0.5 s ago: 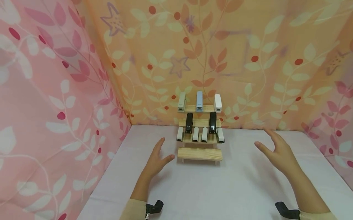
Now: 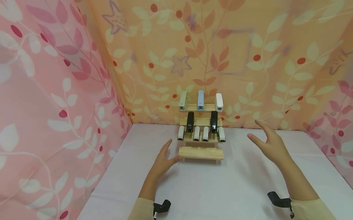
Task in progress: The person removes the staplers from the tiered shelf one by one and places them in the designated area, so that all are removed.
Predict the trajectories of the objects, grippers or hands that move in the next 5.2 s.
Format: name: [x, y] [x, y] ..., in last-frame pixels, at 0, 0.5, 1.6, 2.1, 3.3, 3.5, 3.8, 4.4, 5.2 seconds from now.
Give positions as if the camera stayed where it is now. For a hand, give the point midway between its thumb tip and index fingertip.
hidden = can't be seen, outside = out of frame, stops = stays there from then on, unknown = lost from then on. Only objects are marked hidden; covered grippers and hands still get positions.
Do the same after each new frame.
white stapler: [220, 101] [220, 101] [220, 101] [219, 100] [224, 102] [228, 102] [235, 107] [244, 121] [247, 136]
left hand: [175, 148] [180, 150] stops
right hand: [253, 128] [245, 117] [221, 104] [218, 103] [229, 104] [233, 105] [240, 110] [252, 126] [253, 141]

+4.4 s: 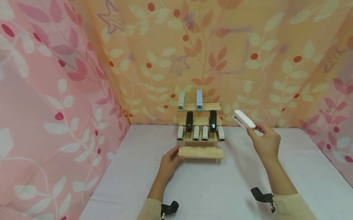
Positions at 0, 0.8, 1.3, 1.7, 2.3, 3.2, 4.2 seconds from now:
white stapler: [244, 120] [246, 134] [245, 140] [243, 143] [241, 144] [240, 146] [240, 147]
right hand: [252, 125] [252, 139] [250, 143] [248, 146] [243, 150] [242, 153] [240, 135]

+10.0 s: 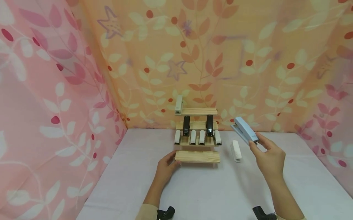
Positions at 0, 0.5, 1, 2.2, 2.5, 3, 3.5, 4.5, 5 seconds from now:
light blue stapler: [245, 131] [249, 136] [251, 143] [249, 149] stops
right hand: [255, 138] [258, 141] [260, 147] [253, 157] [252, 159] [252, 161] [253, 158] [206, 121] [186, 108]

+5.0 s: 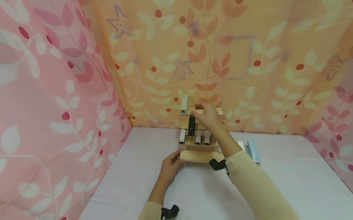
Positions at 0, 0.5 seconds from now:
right hand: [192, 108] [185, 105]

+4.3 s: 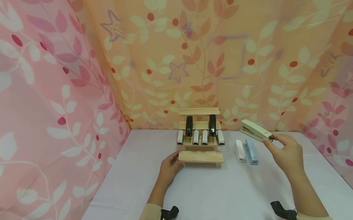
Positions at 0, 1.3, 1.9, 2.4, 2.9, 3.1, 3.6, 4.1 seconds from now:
pale green stapler: [256, 131] [271, 144] [269, 148] [267, 150] stops
right hand: [269, 136] [281, 149] [277, 153] [273, 161] [271, 164] [271, 164] [271, 155] [247, 145]

